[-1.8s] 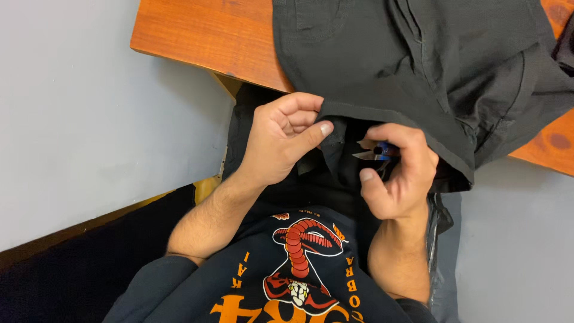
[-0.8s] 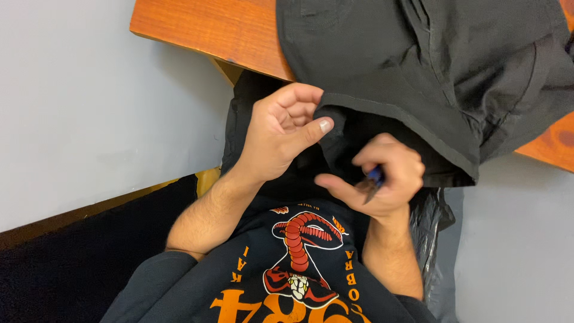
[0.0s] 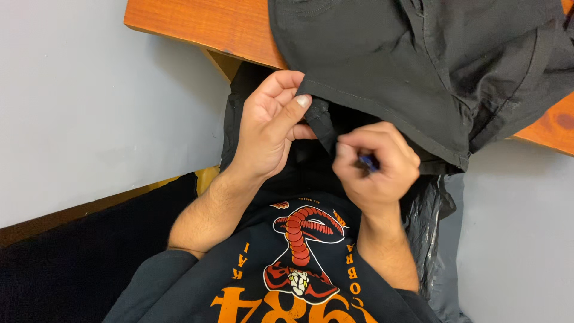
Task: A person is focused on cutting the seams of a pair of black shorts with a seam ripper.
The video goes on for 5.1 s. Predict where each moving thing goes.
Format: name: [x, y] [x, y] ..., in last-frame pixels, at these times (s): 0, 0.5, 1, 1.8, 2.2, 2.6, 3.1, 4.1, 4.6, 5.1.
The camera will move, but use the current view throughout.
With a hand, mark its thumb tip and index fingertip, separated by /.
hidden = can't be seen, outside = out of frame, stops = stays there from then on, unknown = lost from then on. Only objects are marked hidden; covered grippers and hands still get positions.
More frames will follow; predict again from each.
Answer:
black shorts: [422, 65] [408, 64] [391, 63] [399, 94] [386, 85] [405, 127] [405, 106] [355, 61] [325, 47] [332, 50]
blue-handled thread snips: [367, 161] [427, 153] [453, 131] [554, 107] [408, 147] [551, 117] hidden hidden [388, 58] [447, 100]
left hand: [305, 95]/[308, 79] [341, 148]/[351, 128] unknown
right hand: [346, 133]/[345, 136] [397, 127]/[433, 102] [437, 101]/[447, 138] [551, 72]/[556, 83] [342, 138]/[389, 86] [518, 67]/[526, 64] outside outside [380, 50]/[381, 35] [439, 79]/[430, 84]

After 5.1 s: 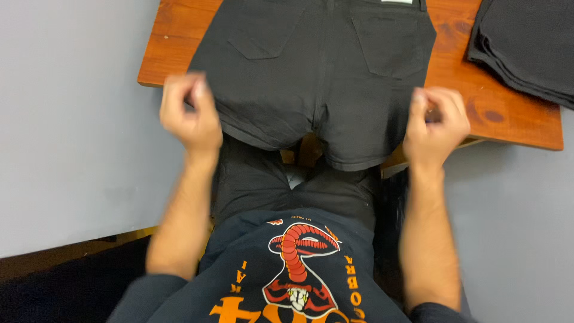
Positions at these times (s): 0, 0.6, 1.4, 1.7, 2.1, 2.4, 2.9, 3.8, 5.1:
black shorts: [318, 72] [308, 66] [329, 77] [328, 77] [320, 75] [331, 70] [342, 71] [329, 76] [330, 76]
blue-handled thread snips: [432, 114] [425, 126] [413, 145] [393, 156] [400, 137] [397, 134] [416, 123] [413, 123] [398, 134]
left hand: [203, 82]/[213, 88] [286, 141]/[276, 130] [302, 132]/[285, 78] [298, 124]/[306, 108] [285, 114]/[291, 93] [320, 118]/[316, 90] [330, 73]/[328, 76] [322, 187]/[290, 186] [334, 126]/[339, 123]
right hand: [423, 94]/[415, 99] [320, 156]/[332, 154] [397, 117]/[409, 110] [369, 132]/[430, 97] [385, 116]/[416, 85] [387, 116]/[384, 82] [393, 107]/[416, 68] [394, 105]/[414, 66] [360, 115]/[381, 108]

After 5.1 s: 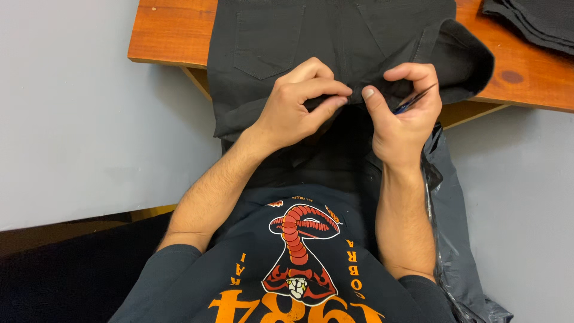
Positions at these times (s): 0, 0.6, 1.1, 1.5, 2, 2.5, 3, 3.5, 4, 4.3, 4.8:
black shorts: [339, 49] [343, 51] [349, 47] [329, 71] [330, 61] [334, 58] stops
blue-handled thread snips: [408, 104] [408, 104] [404, 108] [410, 164] [390, 76] [396, 72] stops
left hand: [344, 97]/[350, 93] [336, 79]/[333, 84] [334, 81]/[330, 83] [258, 130]/[253, 129] [257, 74]/[260, 68] [161, 48]/[161, 67] [226, 47]/[217, 52] [225, 67]/[225, 68] [231, 60]/[213, 46] [185, 32]/[171, 25] [219, 65]/[221, 58]
right hand: [370, 86]/[391, 78] [379, 85]/[393, 71] [375, 87]/[386, 71] [378, 144]/[382, 132] [379, 75]/[381, 62] [384, 66]/[387, 64] [381, 65]/[385, 61] [382, 66]/[388, 63] [373, 68]/[388, 58] [378, 66]/[389, 58] [377, 69]/[387, 63]

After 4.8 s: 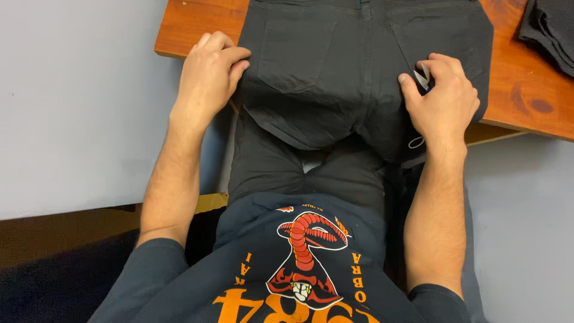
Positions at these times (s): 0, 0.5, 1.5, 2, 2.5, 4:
black shorts: [363, 67] [363, 67] [363, 67] [365, 72] [367, 27] [365, 41]
blue-handled thread snips: [425, 81] [423, 81] [422, 82] [477, 86] [534, 5] [375, 118]
left hand: [245, 64]/[248, 58] [247, 63]/[248, 63] [216, 62]/[210, 86] [260, 48]/[246, 53] outside [232, 46]/[220, 66]
right hand: [405, 77]/[417, 72] [405, 76]/[417, 70] [404, 79]/[417, 71] [449, 79]/[482, 70] outside [370, 127]/[380, 95]

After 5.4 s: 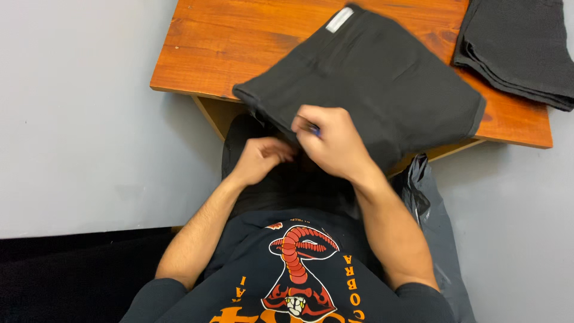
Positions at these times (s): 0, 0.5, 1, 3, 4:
black shorts: [372, 94] [449, 149] [308, 91] [298, 111] [298, 108]
blue-handled thread snips: [314, 130] [393, 99] [465, 72] [352, 56] [358, 56]
left hand: [281, 159]/[294, 150] [317, 115]/[317, 80] [234, 1]/[222, 6] [283, 3]/[276, 14] [333, 59]/[339, 56]

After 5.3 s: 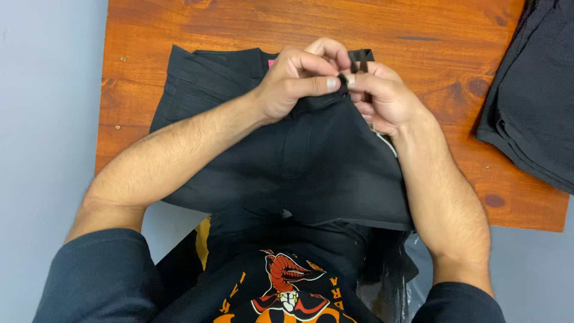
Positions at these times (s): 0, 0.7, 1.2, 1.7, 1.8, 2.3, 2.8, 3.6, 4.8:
blue-handled thread snips: [363, 70] [357, 71] [358, 78] [365, 72] [356, 83] [353, 89] [304, 82] [344, 74] [333, 136]
left hand: [338, 83]/[343, 83] [342, 73]/[349, 67] [346, 79]/[350, 76] [331, 68]/[332, 67] [305, 33]/[306, 36] [258, 87]/[238, 86] [249, 83]/[252, 86] [299, 87]/[299, 81] [300, 110]/[308, 113]
right hand: [343, 78]/[348, 85] [357, 78]/[360, 85] [356, 81]/[365, 91] [338, 82]/[350, 58] [333, 84]/[341, 63] [337, 88]/[331, 64] [281, 84]/[279, 79] [316, 77]/[320, 70] [292, 126]/[314, 107]

